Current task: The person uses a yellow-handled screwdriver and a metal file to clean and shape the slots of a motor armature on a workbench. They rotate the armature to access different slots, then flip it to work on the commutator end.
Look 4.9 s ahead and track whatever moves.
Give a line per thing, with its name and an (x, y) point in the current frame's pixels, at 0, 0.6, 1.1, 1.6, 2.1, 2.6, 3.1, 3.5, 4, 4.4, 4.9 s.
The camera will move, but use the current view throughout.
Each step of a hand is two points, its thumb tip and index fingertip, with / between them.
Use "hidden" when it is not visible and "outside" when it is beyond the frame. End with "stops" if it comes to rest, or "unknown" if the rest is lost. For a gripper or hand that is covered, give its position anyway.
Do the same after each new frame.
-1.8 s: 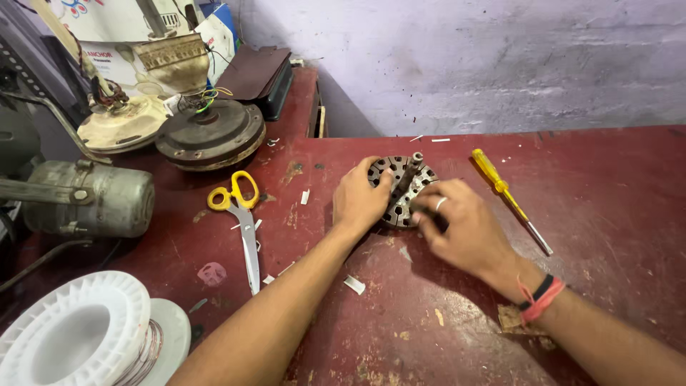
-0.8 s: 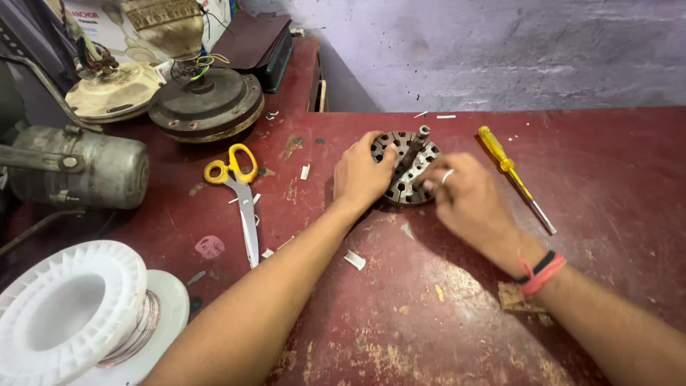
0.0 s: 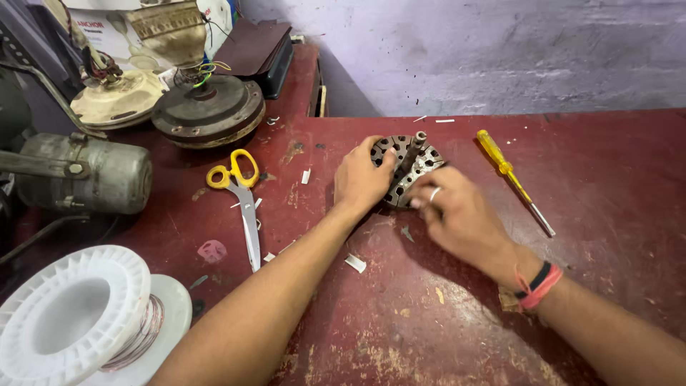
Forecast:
flat dark green abrasive strip: (412, 195) (424, 188) (475, 186) (477, 194) (474, 196) (471, 194) (423, 186) (422, 188) (428, 190) (424, 190) (409, 202)
yellow-handled screwdriver: (512, 179) (512, 179) (512, 179) (512, 179) (512, 179) (492, 150) (515, 173) stops
right hand: (422, 197)/(413, 196) (428, 191)/(423, 190) (471, 183)/(467, 178) (504, 177)/(515, 166) (502, 181)/(501, 166) (483, 199)/(476, 188) (438, 193)/(432, 186) (439, 202)/(425, 184) (413, 199)/(422, 191) (408, 209)/(420, 192) (410, 220)/(412, 193)

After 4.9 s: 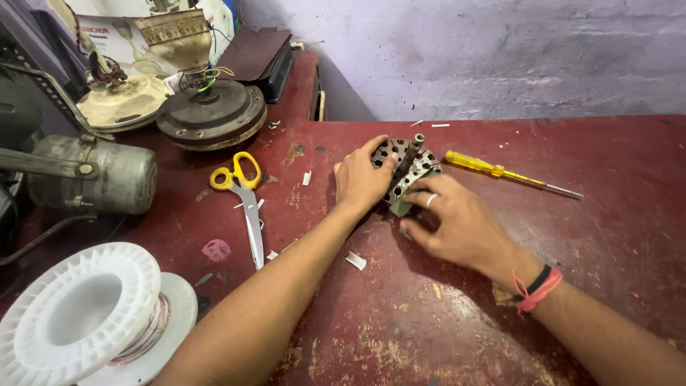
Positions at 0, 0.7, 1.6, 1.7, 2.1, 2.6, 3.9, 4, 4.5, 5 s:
flat dark green abrasive strip: (407, 204) (412, 201) (414, 200) (429, 182) (421, 194) (429, 182) (422, 197) (432, 183) (422, 198) (437, 178)
right hand: (408, 221)/(411, 195) (425, 214)/(417, 198) (415, 199)/(418, 192) (418, 191)/(422, 188) (414, 193)/(421, 190) (418, 192)/(425, 188) (425, 195)/(424, 198) (424, 195)/(427, 195) (422, 196)/(424, 197) (426, 190)/(429, 191)

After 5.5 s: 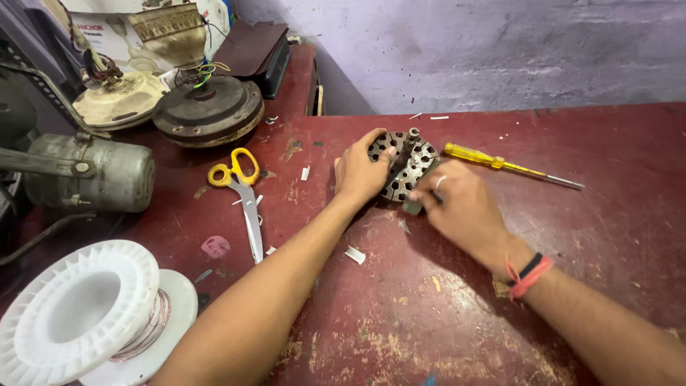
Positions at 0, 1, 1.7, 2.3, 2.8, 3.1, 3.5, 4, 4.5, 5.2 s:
flat dark green abrasive strip: (421, 190) (429, 176) (433, 172) (430, 168) (418, 182) (422, 174) (432, 168) (421, 174) (418, 183) (428, 171)
right hand: (418, 187)/(423, 187) (426, 185)/(425, 187) (422, 183)/(429, 182) (410, 190)/(423, 182) (405, 198)/(417, 184) (408, 195)/(419, 182) (412, 189)/(424, 180) stops

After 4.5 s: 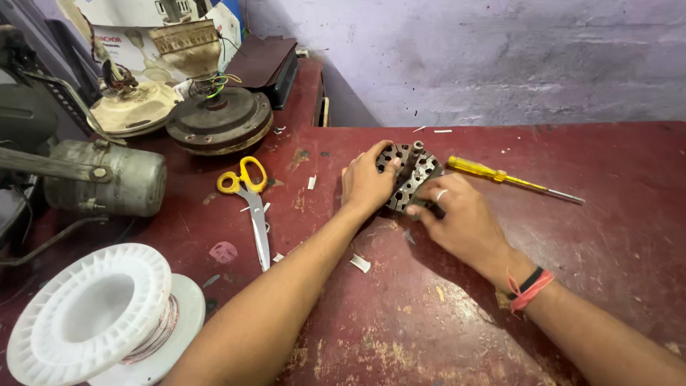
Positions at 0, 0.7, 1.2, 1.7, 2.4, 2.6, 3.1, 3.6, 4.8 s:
flat dark green abrasive strip: (423, 193) (433, 181) (427, 184) (422, 188) (405, 203) (419, 190) (419, 188) (404, 204) (410, 201)
right hand: (414, 200)/(425, 192) (415, 197)/(426, 193) (411, 200)/(421, 191) (404, 213)/(417, 197) (413, 214)/(413, 207) (420, 202)/(420, 199) (421, 201)/(421, 197) (412, 212)/(413, 202) (415, 206)/(418, 201)

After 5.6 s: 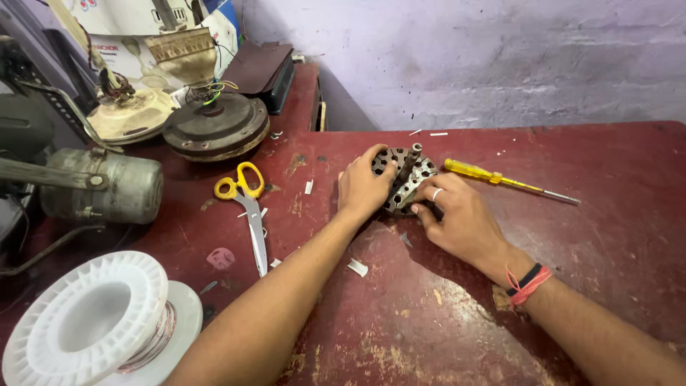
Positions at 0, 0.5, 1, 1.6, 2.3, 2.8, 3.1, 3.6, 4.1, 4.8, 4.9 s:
left hand: (393, 163)/(384, 147) (385, 168)/(390, 134) (412, 167)/(405, 157) (411, 165)/(403, 156) (408, 164)/(405, 154) (409, 163)/(405, 155) (407, 161)/(404, 154) (407, 160)/(405, 154) (407, 160)/(404, 154) (386, 158)/(380, 140) (389, 158)/(381, 141)

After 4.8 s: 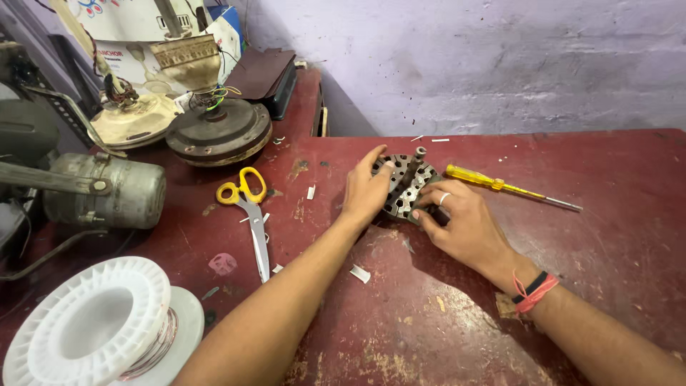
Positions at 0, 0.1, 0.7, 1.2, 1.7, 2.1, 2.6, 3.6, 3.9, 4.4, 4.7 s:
slotted metal motor armature with shaft: (406, 187) (406, 187) (405, 185) (406, 186) (407, 187) (407, 188) (406, 187) (416, 180) (427, 186) (422, 177) (401, 173)
flat dark green abrasive strip: (423, 206) (426, 206) (422, 201) (414, 213) (413, 210) (402, 221) (418, 209) (440, 209) (450, 206) (445, 207) (444, 209)
left hand: (387, 164)/(382, 147) (390, 165)/(383, 147) (395, 169)/(383, 152) (394, 168)/(384, 152) (396, 170)/(384, 152) (394, 170)/(384, 153) (395, 170)/(384, 153) (411, 167)/(393, 131) (423, 179)/(403, 134) (422, 175)/(401, 169) (402, 162)/(384, 160)
right hand: (417, 216)/(421, 204) (418, 215)/(423, 203) (408, 226)/(416, 202) (409, 230)/(413, 201) (407, 225)/(412, 200) (405, 223)/(407, 210) (412, 218)/(420, 208) (459, 183)/(466, 190) (467, 187)/(472, 182) (478, 193)/(472, 178) (475, 201)/(458, 182)

